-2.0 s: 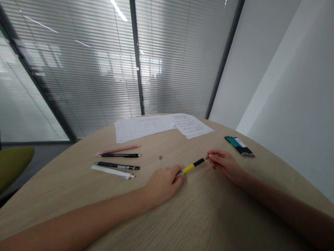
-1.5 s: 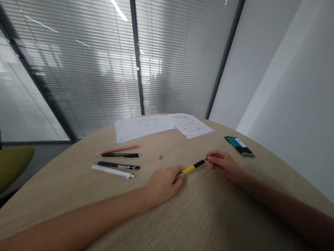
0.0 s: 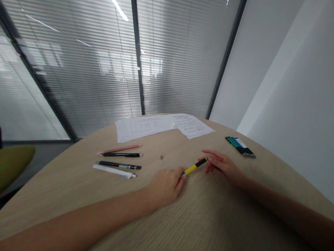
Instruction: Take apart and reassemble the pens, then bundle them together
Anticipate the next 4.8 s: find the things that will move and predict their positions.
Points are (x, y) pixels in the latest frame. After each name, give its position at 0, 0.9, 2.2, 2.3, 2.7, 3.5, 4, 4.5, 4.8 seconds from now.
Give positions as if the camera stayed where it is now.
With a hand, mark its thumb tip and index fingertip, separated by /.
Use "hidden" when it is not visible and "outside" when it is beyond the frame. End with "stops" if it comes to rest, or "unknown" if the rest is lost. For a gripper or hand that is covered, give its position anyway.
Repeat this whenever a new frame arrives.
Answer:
yellow pen with black grip: (192, 168) (195, 173) (185, 164) (185, 164) (185, 164) (185, 165) (186, 167) (188, 169) (186, 165)
small metal pen tip cone: (161, 158) (160, 158) (203, 159) (203, 160) (202, 159) (201, 161) (202, 163) (205, 166) (202, 161)
left hand: (184, 178)/(182, 178) (185, 184)/(186, 179) (176, 171)/(175, 170) (176, 171)/(175, 171) (176, 171)/(175, 172) (177, 171)/(175, 172) (177, 174)/(176, 174) (178, 175)/(177, 175) (176, 173)/(175, 172)
right hand: (208, 158)/(201, 152) (161, 161)/(157, 154) (203, 159)/(202, 159) (202, 160)/(202, 160) (202, 161)/(201, 157) (201, 164)/(199, 161) (201, 165)/(200, 165) (202, 158)/(204, 175) (203, 158)/(198, 157)

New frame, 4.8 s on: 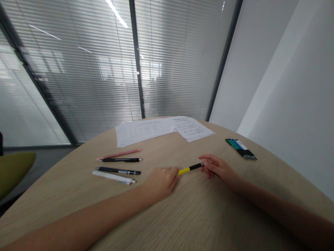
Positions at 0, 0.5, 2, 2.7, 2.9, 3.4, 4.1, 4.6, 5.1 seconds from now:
yellow pen with black grip: (187, 169) (189, 172) (188, 171) (188, 171) (188, 172) (188, 169) (188, 167) (191, 176) (197, 187)
left hand: (177, 178)/(176, 177) (179, 179)/(177, 178) (178, 178)/(177, 177) (179, 178)/(176, 178) (179, 178)/(177, 178) (179, 177)/(176, 178) (181, 173)/(178, 181) (187, 184)/(186, 186) (197, 196)/(197, 202)
right hand: (204, 162)/(198, 160) (202, 163)/(207, 175) (202, 163)/(206, 174) (202, 165)/(207, 172) (202, 165)/(208, 173) (206, 159)/(202, 171) (200, 189)/(187, 180) (199, 186)/(185, 177) (197, 198)/(188, 188)

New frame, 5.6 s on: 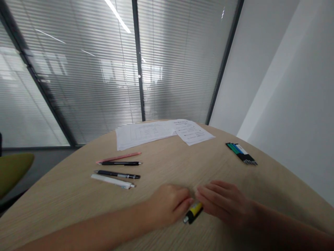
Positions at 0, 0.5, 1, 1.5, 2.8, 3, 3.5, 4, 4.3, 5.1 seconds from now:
yellow pen with black grip: (195, 210) (219, 168) (228, 171) (233, 174) (228, 174) (227, 175) (203, 172) (192, 171) (196, 163) (265, 161)
left hand: (193, 201)/(186, 209) (190, 211)/(193, 187) unknown
right hand: (206, 208)/(198, 200) (214, 176)/(210, 172) (227, 134)/(240, 164) (234, 133)/(247, 161) (230, 143)/(240, 166) (230, 148)/(241, 171) (194, 177)/(196, 179) (192, 173)/(187, 170) (202, 167)/(194, 160) (257, 154)/(258, 160)

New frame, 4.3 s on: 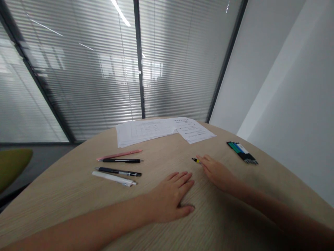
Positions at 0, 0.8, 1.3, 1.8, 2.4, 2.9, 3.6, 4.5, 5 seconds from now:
yellow pen with black grip: (198, 161) (267, 160) (249, 157) (237, 156) (238, 158) (236, 153) stops
right hand: (204, 165)/(196, 159) (259, 153)/(259, 160) (250, 159)/(246, 156) (240, 163)/(239, 162) (249, 171)/(253, 176) (245, 163)/(250, 169) (243, 162)/(251, 169) (240, 160)/(246, 167) (240, 160)/(247, 168)

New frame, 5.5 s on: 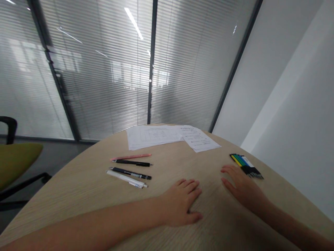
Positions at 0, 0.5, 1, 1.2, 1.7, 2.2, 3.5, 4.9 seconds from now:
slim black click pen: (133, 162) (133, 162) (133, 162) (133, 162) (133, 162) (141, 165) (180, 161) (181, 170)
left hand: (202, 221)/(202, 192) (201, 221)/(201, 196) (198, 221)/(198, 198) (191, 216)/(196, 198) (154, 158)/(159, 159) (142, 164)/(147, 162) (176, 136)/(170, 151) (174, 143)/(168, 154)
right hand: (223, 179)/(220, 173) (198, 208)/(189, 186) (197, 207)/(187, 186) (196, 207)/(186, 187) (195, 209)/(185, 195) (196, 208)/(186, 195) (197, 207)/(186, 195) (198, 206)/(187, 194)

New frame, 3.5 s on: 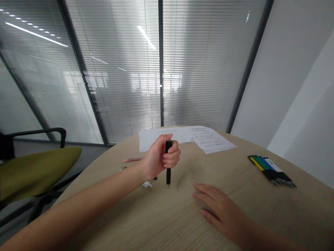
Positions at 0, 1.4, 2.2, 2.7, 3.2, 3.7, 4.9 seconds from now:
slim black click pen: (169, 162) (172, 171) (175, 172) (195, 186) (201, 170) (201, 170) (200, 168)
left hand: (173, 136)/(168, 152) (172, 144)/(166, 155) (169, 139)/(167, 156) (189, 170)/(189, 173) (192, 171)/(191, 168) (193, 173)/(190, 170) (193, 172)/(189, 165)
right hand: (204, 212)/(193, 197) (204, 211)/(193, 197) (203, 211)/(193, 197) (210, 207)/(209, 214) (219, 174)/(220, 187) (223, 169)/(226, 185) (222, 171)/(222, 182)

